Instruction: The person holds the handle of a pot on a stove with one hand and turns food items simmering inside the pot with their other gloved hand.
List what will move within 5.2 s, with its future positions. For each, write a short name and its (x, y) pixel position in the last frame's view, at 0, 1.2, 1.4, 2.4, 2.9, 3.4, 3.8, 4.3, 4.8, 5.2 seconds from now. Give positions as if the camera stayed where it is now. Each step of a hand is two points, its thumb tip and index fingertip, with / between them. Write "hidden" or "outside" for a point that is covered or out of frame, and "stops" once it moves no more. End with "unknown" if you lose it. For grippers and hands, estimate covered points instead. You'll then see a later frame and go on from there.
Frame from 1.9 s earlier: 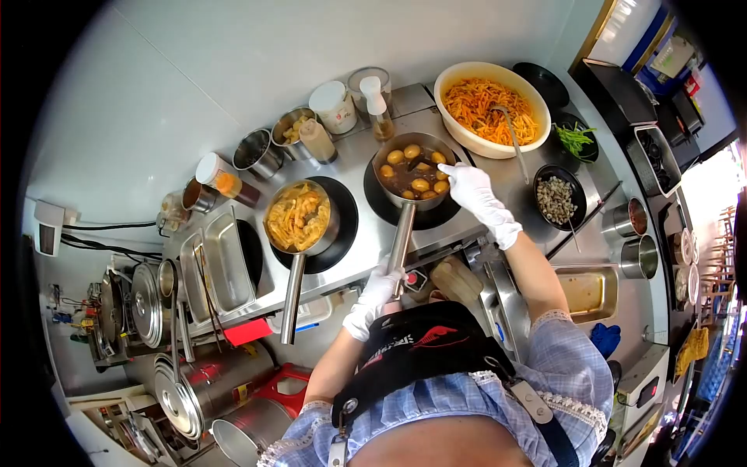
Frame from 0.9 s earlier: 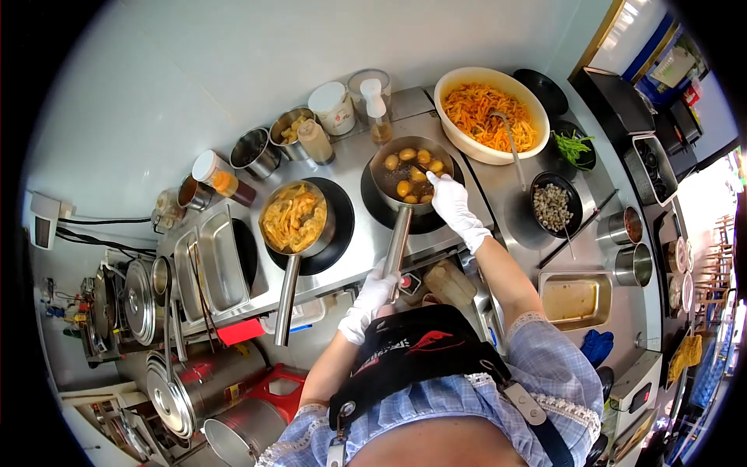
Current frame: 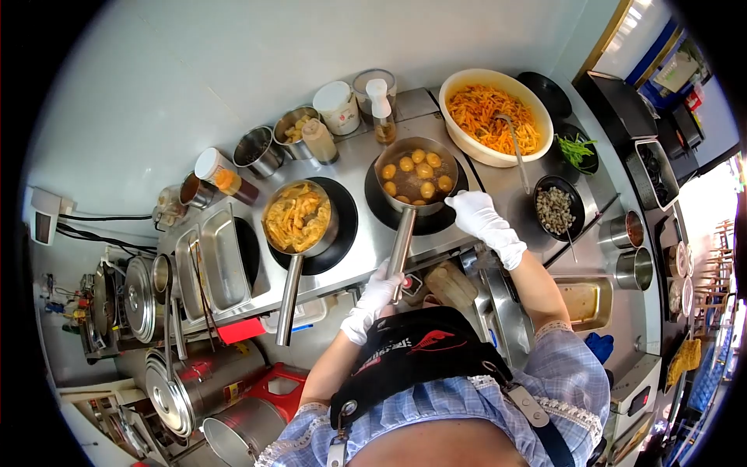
black ladle: (437, 201) (447, 188) (444, 197) (442, 170) (436, 173) (435, 174) (428, 161) (433, 172) (423, 169) (446, 194)
right hand: (459, 209)/(450, 204) (475, 196)/(466, 190) (469, 205)/(457, 199) (469, 191)/(462, 181) (461, 185)/(462, 186) (456, 184)/(460, 183) (447, 175)/(449, 175) (458, 182)/(458, 182) (456, 186)/(445, 175) (466, 203)/(461, 200)

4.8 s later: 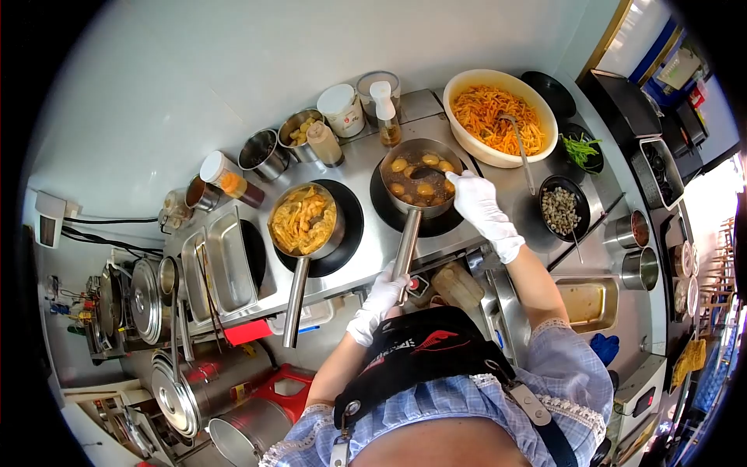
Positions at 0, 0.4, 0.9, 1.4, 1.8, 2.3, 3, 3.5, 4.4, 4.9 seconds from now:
black ladle: (428, 172) (451, 196) (422, 180) (454, 204) (422, 202) (430, 170) (442, 200) (426, 170) (418, 166) (441, 170)
right hand: (461, 188)/(450, 177) (471, 204)/(466, 202) (435, 200)/(429, 191) (467, 209)/(465, 202) (434, 212)/(432, 208) (448, 187)/(443, 179) (460, 207)/(454, 203) (440, 185)/(435, 178) (438, 174)/(438, 170) (473, 182)/(465, 175)

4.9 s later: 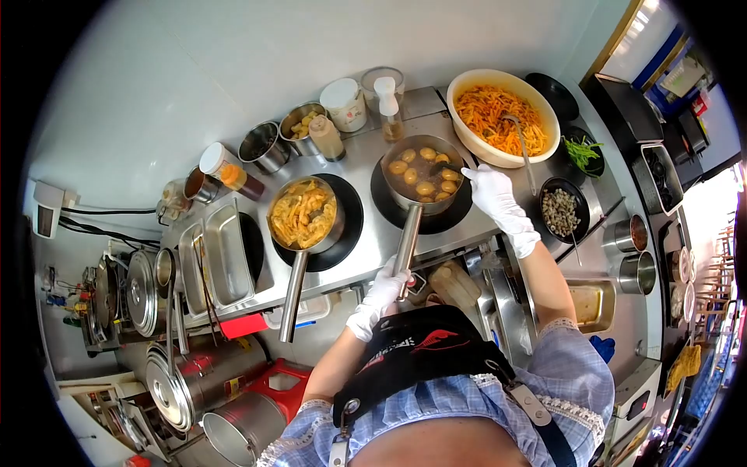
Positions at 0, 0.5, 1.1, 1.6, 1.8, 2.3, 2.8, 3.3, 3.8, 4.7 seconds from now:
black ladle: (444, 167) (436, 192) (444, 164) (459, 183) (451, 197) (427, 173) (457, 187) (415, 190) (447, 166) (423, 177)
right hand: (475, 181)/(467, 173) (459, 200)/(450, 197) (465, 188)/(455, 175) (485, 188)/(480, 186) (475, 204)/(464, 198) (445, 194)/(439, 181) (487, 197)/(477, 192) (436, 209)/(426, 195) (475, 186)/(465, 175) (443, 194)/(435, 182)

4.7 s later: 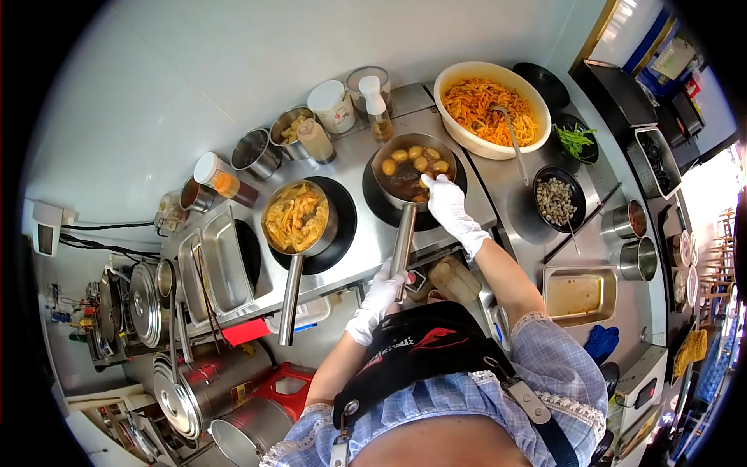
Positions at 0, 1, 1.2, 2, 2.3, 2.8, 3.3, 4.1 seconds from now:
black ladle: (412, 174) (408, 191) (412, 169) (446, 182) (430, 197) (426, 165) (450, 183) (429, 164)
right hand: (434, 190)/(425, 178) (434, 209)/(422, 196) (434, 191)/(426, 178) (476, 188)/(462, 181) (455, 203)/(442, 197) (453, 189)/(442, 174) (477, 188)/(463, 184) (453, 186)/(443, 174)

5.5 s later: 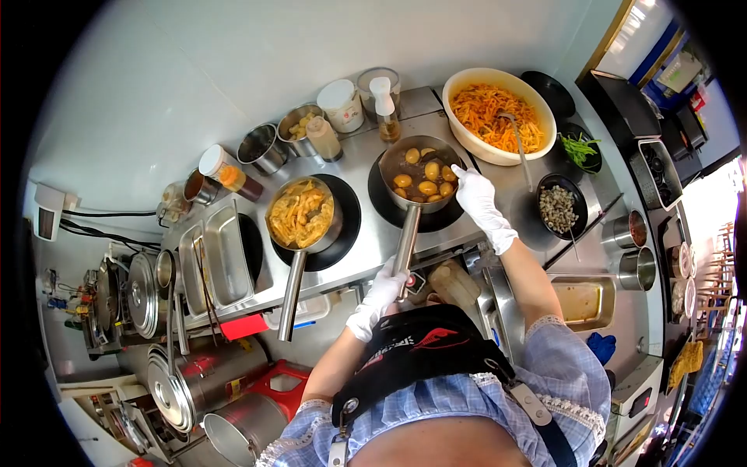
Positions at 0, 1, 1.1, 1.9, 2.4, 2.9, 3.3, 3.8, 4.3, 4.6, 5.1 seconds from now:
black ladle: (438, 160) (420, 170) (431, 165) (430, 197) (424, 159) (452, 189) (412, 189) (437, 164) (452, 191) (417, 194) (433, 164)
right hand: (462, 180)/(455, 169) (441, 191)/(430, 177) (451, 185)/(443, 172) (450, 209)/(439, 202) (454, 182)/(446, 169) (481, 197)/(471, 193) (435, 205)/(423, 194) (463, 182)/(455, 171) (478, 201)/(469, 195) (442, 208)/(430, 199) (458, 184)/(449, 173)

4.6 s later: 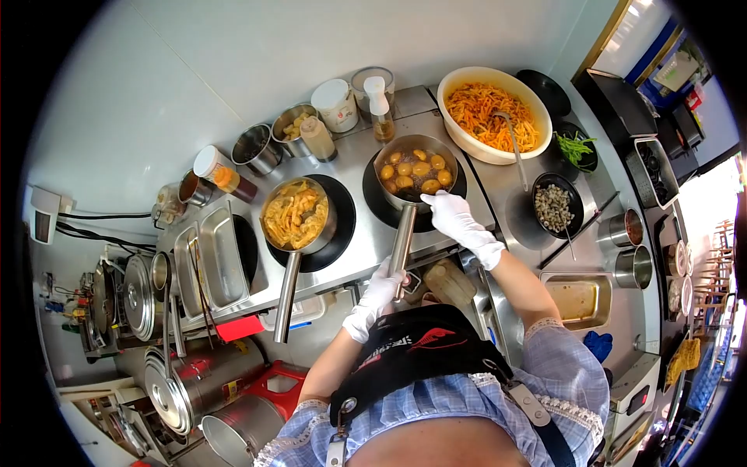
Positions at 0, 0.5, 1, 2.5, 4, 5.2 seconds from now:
black ladle: (412, 194) (428, 164) (450, 187) (449, 191) (441, 194) (447, 188)
right hand: (437, 208)/(424, 199) (452, 184)/(444, 173) (483, 193)/(471, 187) (477, 200)/(465, 194) (466, 201)/(452, 195) (475, 196)/(464, 191)

